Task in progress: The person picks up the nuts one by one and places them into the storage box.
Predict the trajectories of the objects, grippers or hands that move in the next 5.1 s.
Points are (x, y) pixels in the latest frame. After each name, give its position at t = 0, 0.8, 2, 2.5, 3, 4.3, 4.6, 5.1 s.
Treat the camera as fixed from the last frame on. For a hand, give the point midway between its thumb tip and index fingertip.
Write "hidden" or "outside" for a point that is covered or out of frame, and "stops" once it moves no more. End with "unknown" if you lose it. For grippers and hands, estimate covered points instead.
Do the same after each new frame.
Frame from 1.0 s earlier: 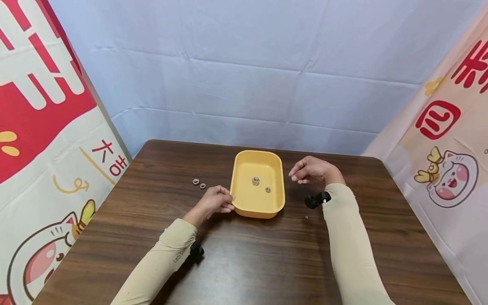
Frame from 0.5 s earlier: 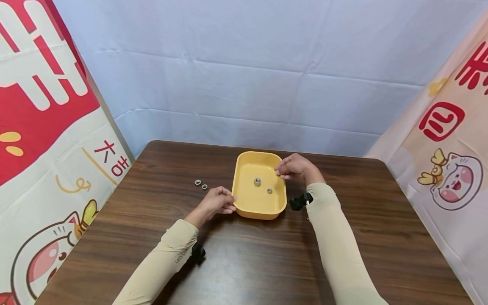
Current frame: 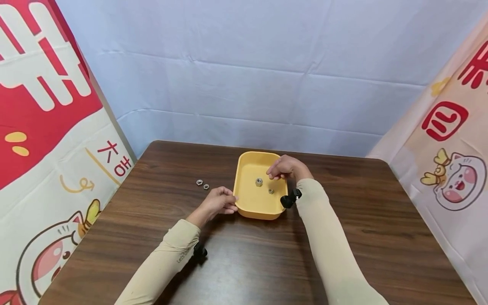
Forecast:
right hand: (274, 174) (272, 176) (270, 182) (288, 181) (299, 187) (321, 200) (319, 203) (316, 207)

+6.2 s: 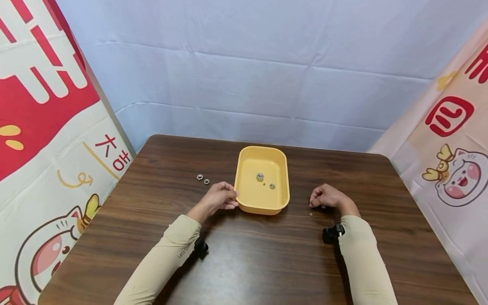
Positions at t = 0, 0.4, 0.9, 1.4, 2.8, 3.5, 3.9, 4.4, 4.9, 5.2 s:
small silver nut: (313, 203) (313, 202) (314, 201) (315, 201) (284, 168) (269, 172) (259, 175) (257, 185) stops
right hand: (317, 204) (319, 199) (322, 200) (323, 200) (289, 170) (275, 172) (265, 173) (264, 172) (262, 175) (264, 176)

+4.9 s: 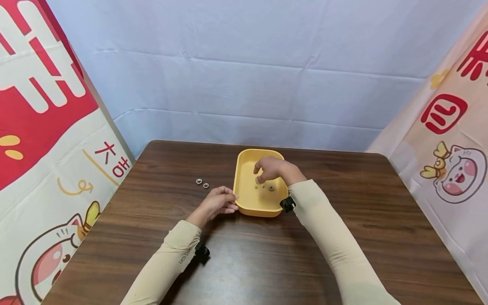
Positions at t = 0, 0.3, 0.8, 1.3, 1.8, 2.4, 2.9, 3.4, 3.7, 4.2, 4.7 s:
right hand: (261, 177) (262, 178) (277, 182) (290, 186) (300, 192) (313, 201) (319, 202) (316, 204) (316, 204) (318, 202) (320, 203)

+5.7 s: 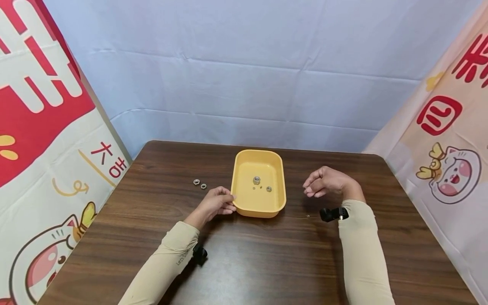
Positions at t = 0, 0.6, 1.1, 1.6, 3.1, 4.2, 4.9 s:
small silver nut: (305, 190) (292, 186) (277, 181) (267, 182) (274, 200) stops
right hand: (312, 189) (300, 184) (285, 181) (273, 180) (281, 189) (311, 210) (315, 215)

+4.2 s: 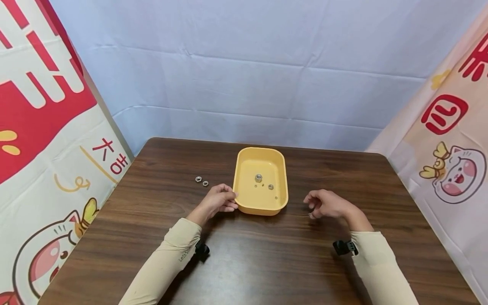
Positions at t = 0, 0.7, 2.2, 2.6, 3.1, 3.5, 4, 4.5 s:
small silver nut: (310, 214) (310, 214) (306, 209) (307, 204) (298, 191) (288, 185) (273, 180) (262, 181)
right hand: (313, 209) (317, 214) (313, 207) (314, 204) (305, 192) (295, 186) (281, 181) (270, 182)

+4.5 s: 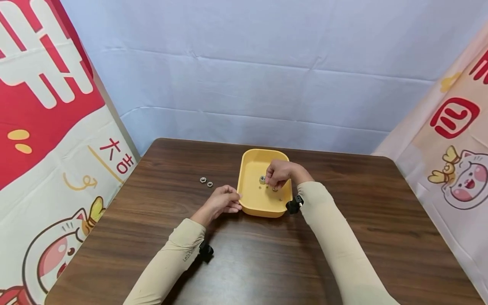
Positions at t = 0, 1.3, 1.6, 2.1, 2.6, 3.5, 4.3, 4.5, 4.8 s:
small silver nut: (266, 182) (272, 197) stops
left hand: (245, 196) (245, 196) (245, 196) (245, 196) (246, 196) (244, 193) (236, 192) (235, 195) (233, 196)
right hand: (274, 184) (288, 182) (297, 182) (300, 188) (298, 192) stops

